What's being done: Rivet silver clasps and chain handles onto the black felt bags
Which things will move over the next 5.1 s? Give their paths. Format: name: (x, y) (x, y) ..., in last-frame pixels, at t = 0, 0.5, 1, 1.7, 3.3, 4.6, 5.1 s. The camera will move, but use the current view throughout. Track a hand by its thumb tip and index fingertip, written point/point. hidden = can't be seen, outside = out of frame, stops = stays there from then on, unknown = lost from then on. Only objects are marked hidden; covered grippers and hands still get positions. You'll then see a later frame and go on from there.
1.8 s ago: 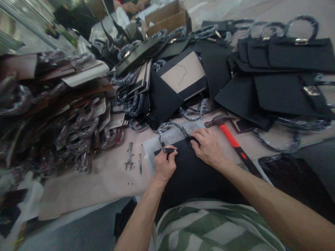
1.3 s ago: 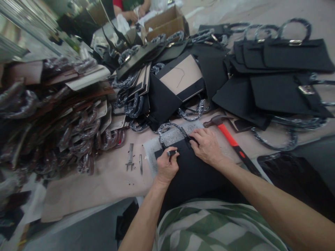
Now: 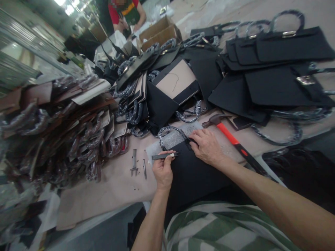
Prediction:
narrow flat dark metal punch: (163, 156) (162, 156) (162, 156) (162, 156) (167, 158) (170, 153) (171, 152)
left hand: (170, 154)/(169, 153) (167, 153)/(164, 153) (167, 153)/(164, 153) (167, 154)/(163, 155) (173, 157)/(173, 154) (174, 154)/(177, 152) (174, 154)/(176, 152)
right hand: (192, 142)/(189, 139) (191, 142)/(189, 139) (191, 142)/(190, 139) (191, 142)/(189, 139) (191, 142)/(189, 139) (192, 142)/(189, 139) (218, 137)/(217, 130)

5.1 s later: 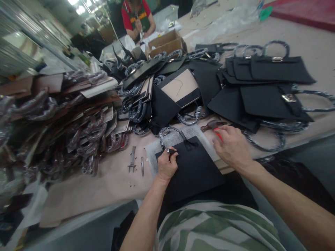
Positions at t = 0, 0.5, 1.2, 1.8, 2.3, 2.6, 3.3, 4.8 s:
claw hammer with red and black handle: (228, 142) (230, 152) (212, 146) (201, 142) (201, 144) (202, 144) (201, 145) hidden
right hand: (215, 139)/(214, 134) (218, 142)/(223, 147) unknown

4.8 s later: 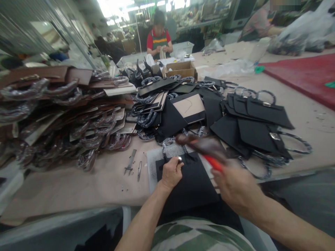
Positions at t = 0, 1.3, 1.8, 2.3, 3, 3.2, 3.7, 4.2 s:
narrow flat dark metal punch: (180, 160) (160, 154) (121, 160) (118, 163) (117, 170) stops
slim round metal punch: (139, 171) (139, 171) (139, 171) (139, 171) (158, 160) (165, 156) (171, 157) (175, 160)
left hand: (180, 162)/(182, 162) (164, 155)/(164, 154) (123, 164)/(122, 165) (127, 164)/(127, 166) unknown

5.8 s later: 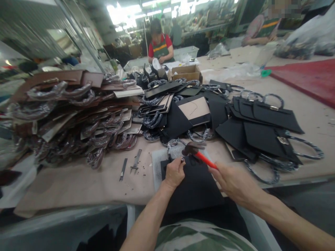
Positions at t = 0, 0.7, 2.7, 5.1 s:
claw hammer with red and black handle: (217, 169) (228, 169) stops
slim round metal punch: (183, 160) (180, 161) hidden (141, 157)
right hand: (211, 169)/(216, 177) (194, 167)/(194, 155) unknown

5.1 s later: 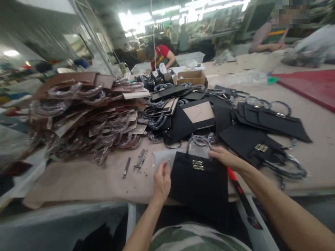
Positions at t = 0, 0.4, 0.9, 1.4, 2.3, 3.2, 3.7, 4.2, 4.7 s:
wide pronged metal punch: (140, 160) (140, 160) (140, 160) (140, 160) (140, 160) (132, 165) (133, 174) (155, 165) (161, 167)
left hand: (166, 165)/(167, 161) (175, 180)/(174, 170) (172, 169)/(173, 162) (175, 170)/(173, 161) (141, 163)/(138, 161) (137, 167)/(133, 166) (138, 174)/(137, 172) (162, 164)/(161, 163) (169, 166)/(168, 165)

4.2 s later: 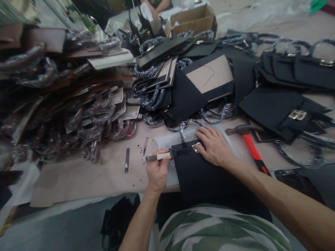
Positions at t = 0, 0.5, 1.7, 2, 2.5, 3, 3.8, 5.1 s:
claw hammer with red and black handle: (255, 153) (255, 153) (255, 153) (255, 153) (258, 156) (270, 175) (233, 169) (256, 151)
black bag panel with silver clasp: (206, 171) (206, 171) (206, 171) (206, 171) (206, 171) (206, 171) (206, 171) (213, 172)
wide pronged metal punch: (159, 157) (168, 158) (172, 153) (175, 151) (178, 149) (180, 150) (180, 150) (178, 153)
left hand: (168, 155)/(166, 153) (176, 156)/(175, 154) (181, 152)/(181, 152) (181, 152)/(181, 151) (182, 153)/(183, 152) (183, 153)/(184, 154) (183, 153)/(184, 154) (183, 154)/(183, 151)
right hand: (195, 144)/(195, 134) (195, 144)/(195, 133) (195, 144)/(196, 134) (196, 144)/(196, 134) (252, 144)/(257, 139) (248, 152)/(260, 160) (231, 168)/(235, 175) (222, 148)/(223, 137)

